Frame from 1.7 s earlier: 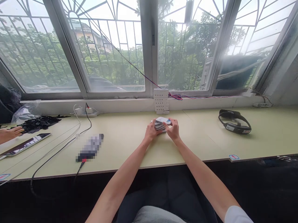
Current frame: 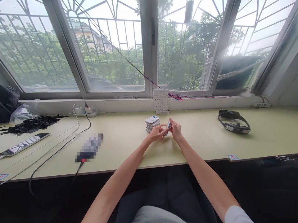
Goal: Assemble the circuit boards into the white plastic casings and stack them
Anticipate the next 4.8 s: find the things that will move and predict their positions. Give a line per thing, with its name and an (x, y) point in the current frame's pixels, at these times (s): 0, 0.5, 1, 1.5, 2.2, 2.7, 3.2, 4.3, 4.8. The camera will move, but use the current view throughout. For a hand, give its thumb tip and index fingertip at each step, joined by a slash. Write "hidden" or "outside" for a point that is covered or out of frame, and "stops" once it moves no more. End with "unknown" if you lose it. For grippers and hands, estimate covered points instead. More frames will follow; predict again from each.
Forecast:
white plastic back cover: hidden hidden hidden hidden (163, 128) (163, 134) (164, 139) stops
left hand: (169, 130)/(169, 127) (166, 127)/(168, 128) (166, 127)/(168, 132) (165, 127)/(166, 132) (161, 129)/(162, 122) (159, 134)/(160, 133) (164, 130)/(165, 129) (168, 132)/(167, 131) (169, 133)/(167, 131)
right hand: (169, 118)/(170, 125) (165, 121)/(166, 125) (164, 121)/(166, 125) (164, 122)/(166, 127) (171, 119)/(171, 125) (172, 118)/(170, 123) (172, 118)/(167, 122) (169, 119)/(167, 125) (169, 119)/(167, 126)

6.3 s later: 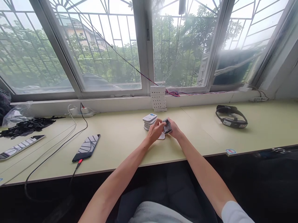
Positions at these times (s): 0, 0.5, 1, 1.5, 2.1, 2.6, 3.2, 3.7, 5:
white pocket device body: (167, 126) (168, 128) (177, 125) (175, 128) (173, 131) stops
white pocket device body: (149, 117) (149, 117) (149, 117) (149, 117) (149, 117) (149, 117) (149, 117) (151, 117) (166, 119)
flat black battery: (167, 126) (164, 126) (169, 129) (168, 132) (166, 133) stops
left hand: (163, 125)/(165, 125) (163, 127)/(165, 126) (165, 132)/(171, 130) (166, 134)/(170, 132) (168, 135)/(172, 129) (172, 137)/(171, 130) (162, 122)/(163, 122) (152, 119)/(152, 117) (166, 123)/(164, 122)
right hand: (167, 117)/(165, 122) (165, 117)/(166, 122) (176, 122)/(176, 121) (174, 124)/(176, 122) (177, 126)/(176, 125) (177, 128)/(175, 125) (178, 127)/(176, 124) (176, 125)/(173, 126) (168, 120)/(166, 119)

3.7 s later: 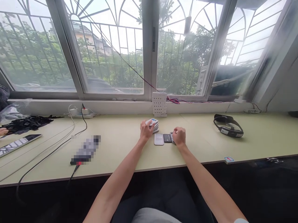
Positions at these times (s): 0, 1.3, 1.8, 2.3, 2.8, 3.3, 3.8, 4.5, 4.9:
white pocket device body: (152, 123) (167, 125) (169, 128) (167, 131) (171, 129) stops
white plastic back cover: hidden hidden hidden (165, 127) (163, 129) (160, 138) (161, 142) stops
left hand: (153, 124)/(152, 122) (167, 129)/(165, 128) (168, 130)/(169, 130) (161, 126)/(163, 131) (160, 130)/(161, 123) (161, 138)/(159, 135) (168, 134)/(166, 134) (166, 133)/(168, 134) (166, 131)/(169, 129)
right hand: (176, 132)/(173, 132) (169, 126)/(167, 125) (168, 127)/(169, 128) (168, 127)/(168, 129) (173, 123)/(171, 127) (178, 121)/(171, 125) (175, 122)/(169, 126) stops

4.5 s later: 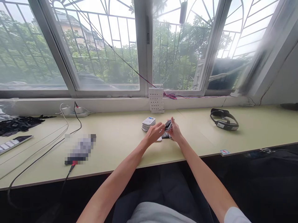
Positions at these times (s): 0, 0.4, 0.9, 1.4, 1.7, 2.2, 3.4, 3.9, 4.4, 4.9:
white pocket device body: (169, 126) (169, 126) (170, 125) (178, 125) (176, 127) (172, 130) hidden hidden hidden hidden
white pocket device body: (149, 121) (149, 121) (149, 121) (149, 121) (149, 121) (151, 120) (168, 122) (168, 124) (167, 125) (166, 126)
flat black battery: (168, 124) (167, 123) (164, 121) (166, 131) (164, 133) stops
left hand: (163, 128)/(165, 129) (163, 126)/(167, 125) (161, 126)/(165, 122) (163, 132)/(166, 133) (162, 136)/(165, 136) (155, 123)/(156, 122) (165, 126)/(163, 126) (165, 127)/(165, 127) (162, 125)/(163, 128) (160, 125)/(161, 118)
right hand: (172, 116)/(168, 121) (172, 116)/(167, 123) (172, 118)/(171, 121) (181, 121)/(181, 122) (177, 120)/(180, 121) (173, 124)/(176, 123) (166, 121)/(167, 117) stops

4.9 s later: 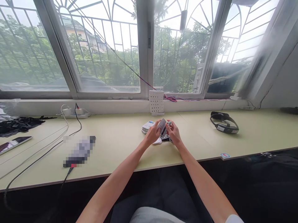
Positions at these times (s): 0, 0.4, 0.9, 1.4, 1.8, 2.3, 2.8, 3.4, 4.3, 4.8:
white pocket device body: (166, 129) (167, 129) (169, 128) (168, 128) (169, 128) (169, 128) (168, 129) (168, 129) (174, 129) (173, 132)
white plastic back cover: (161, 125) (157, 131) (157, 135) (158, 139) stops
flat black battery: hidden (167, 129) (169, 127) (168, 127) (169, 127) (169, 127) (166, 126) (164, 126) (164, 136) (163, 136)
left hand: (160, 128)/(162, 121) (159, 132)/(159, 133) (160, 135)/(155, 133) (165, 131)/(163, 132) (165, 131)/(164, 133) (165, 132)/(164, 133) (161, 128)/(165, 125) (163, 128)/(161, 131) (167, 141)/(166, 140) (152, 126)/(152, 125)
right hand: (166, 124)/(166, 121) (169, 122)/(168, 120) (174, 120)/(170, 119) (173, 120)/(169, 120) (173, 120)/(169, 120) (173, 119)/(169, 122) (172, 120)/(169, 122) (170, 121)/(168, 121) (178, 122)/(178, 122) (176, 125)/(176, 125)

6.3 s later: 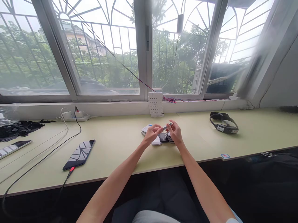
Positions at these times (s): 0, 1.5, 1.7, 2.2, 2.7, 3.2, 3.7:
white plastic back cover: hidden (162, 126) (160, 127) (156, 136) (157, 141) stops
left hand: (164, 128)/(162, 130) (159, 126)/(158, 132) (155, 126)/(157, 128) (155, 132)/(156, 132) (165, 132)/(163, 133) (165, 134)/(162, 135) (163, 131)/(162, 134)
right hand: (167, 124)/(168, 120) (165, 126)/(166, 122) (166, 126)/(168, 121) (172, 122)/(171, 120) (174, 121)/(171, 121) (174, 121)/(170, 122) (170, 123)/(169, 124)

